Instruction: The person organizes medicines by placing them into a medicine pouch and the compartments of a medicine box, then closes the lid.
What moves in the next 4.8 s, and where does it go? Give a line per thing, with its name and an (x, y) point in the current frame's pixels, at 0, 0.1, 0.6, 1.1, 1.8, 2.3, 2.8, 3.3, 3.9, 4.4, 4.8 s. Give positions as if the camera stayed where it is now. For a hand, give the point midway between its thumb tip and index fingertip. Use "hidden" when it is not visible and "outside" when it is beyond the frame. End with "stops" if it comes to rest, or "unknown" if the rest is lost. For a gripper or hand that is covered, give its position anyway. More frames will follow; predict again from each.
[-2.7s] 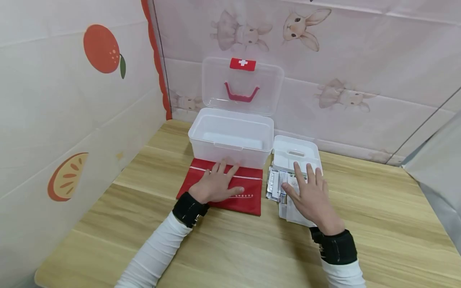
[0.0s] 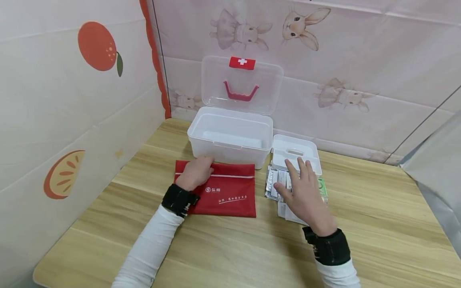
red fabric medicine pouch: (216, 190) (218, 189) (233, 182) (236, 181) (240, 187) (238, 194) (250, 179) (248, 170) (238, 170) stops
left hand: (211, 169) (213, 168) (225, 166) (226, 167) (238, 165) (253, 178) (244, 194) (229, 191) (223, 183) (216, 175) (213, 176)
right hand: (278, 173) (275, 174) (260, 181) (240, 196) (237, 216) (229, 227) (235, 206) (235, 193) (242, 190) (231, 194) (226, 179)

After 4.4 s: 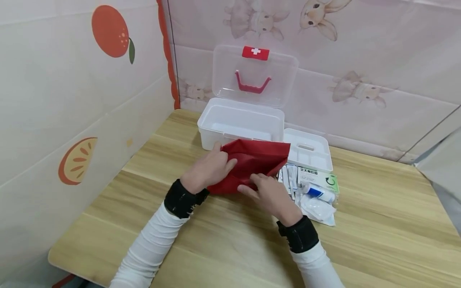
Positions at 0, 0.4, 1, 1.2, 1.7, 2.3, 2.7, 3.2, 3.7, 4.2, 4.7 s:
red fabric medicine pouch: (249, 166) (248, 165) (239, 163) (241, 162) stops
small white bottle with blue label: (318, 193) (318, 193) (318, 193) (318, 193) (317, 192) (316, 191) (315, 190) (315, 191) (316, 188) (315, 182) (318, 173)
left hand: (227, 168) (224, 169) (215, 165) (219, 172) (221, 175) (220, 171) stops
right hand: (241, 187) (235, 172) (246, 173) (249, 175) (295, 165) (313, 192) (311, 192) (310, 191) (310, 189) (309, 184) (312, 175)

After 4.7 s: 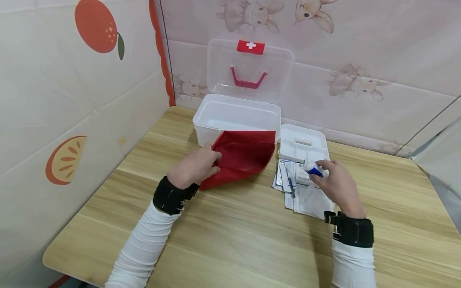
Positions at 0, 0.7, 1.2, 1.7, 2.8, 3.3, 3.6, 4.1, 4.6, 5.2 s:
small white bottle with blue label: (315, 170) (313, 162) (302, 158) (293, 152) (281, 145) (272, 146) (264, 146) (259, 151) (250, 170) (250, 170)
right hand: (309, 171) (307, 165) (297, 162) (288, 154) (277, 144) (269, 145) (261, 146) (255, 150) (253, 151) (257, 155)

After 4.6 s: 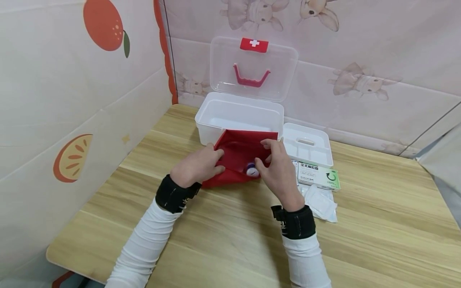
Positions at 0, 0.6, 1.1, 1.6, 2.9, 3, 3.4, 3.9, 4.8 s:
small white bottle with blue label: (252, 170) (252, 170) (251, 168) (247, 158) hidden hidden hidden hidden hidden
right hand: (256, 151) (260, 155) (266, 154) (273, 153) (294, 159) (295, 161) (305, 167) (315, 184) (319, 199)

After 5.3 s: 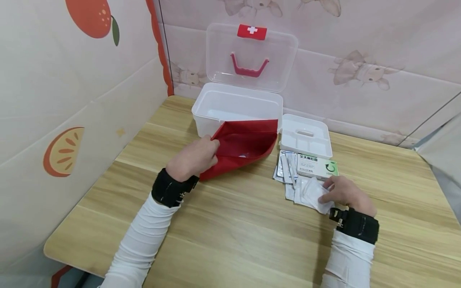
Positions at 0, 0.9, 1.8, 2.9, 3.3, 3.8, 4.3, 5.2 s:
small clear gauze packet: (317, 194) (324, 164) (312, 162) stops
large flat white gauze packet: (309, 197) (309, 197) (313, 193) (316, 190) (317, 185) (324, 170) (317, 152) (283, 136)
right hand: (319, 194) (329, 165) (329, 189) (334, 181) (337, 174) (340, 158) (346, 148) (307, 139)

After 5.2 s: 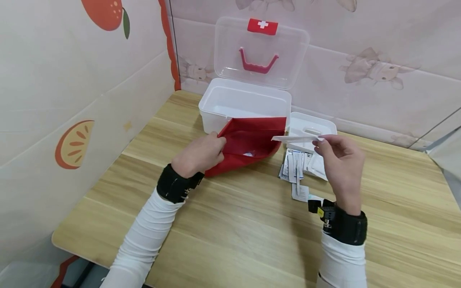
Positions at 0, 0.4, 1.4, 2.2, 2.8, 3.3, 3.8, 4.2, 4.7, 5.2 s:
large flat white gauze packet: (296, 139) (290, 140) (276, 141) (251, 143) (247, 140) (247, 141) (253, 147) (253, 147) stops
right hand: (316, 139) (311, 138) (295, 140) (268, 138) (264, 134) (263, 132) (264, 135) (263, 140) stops

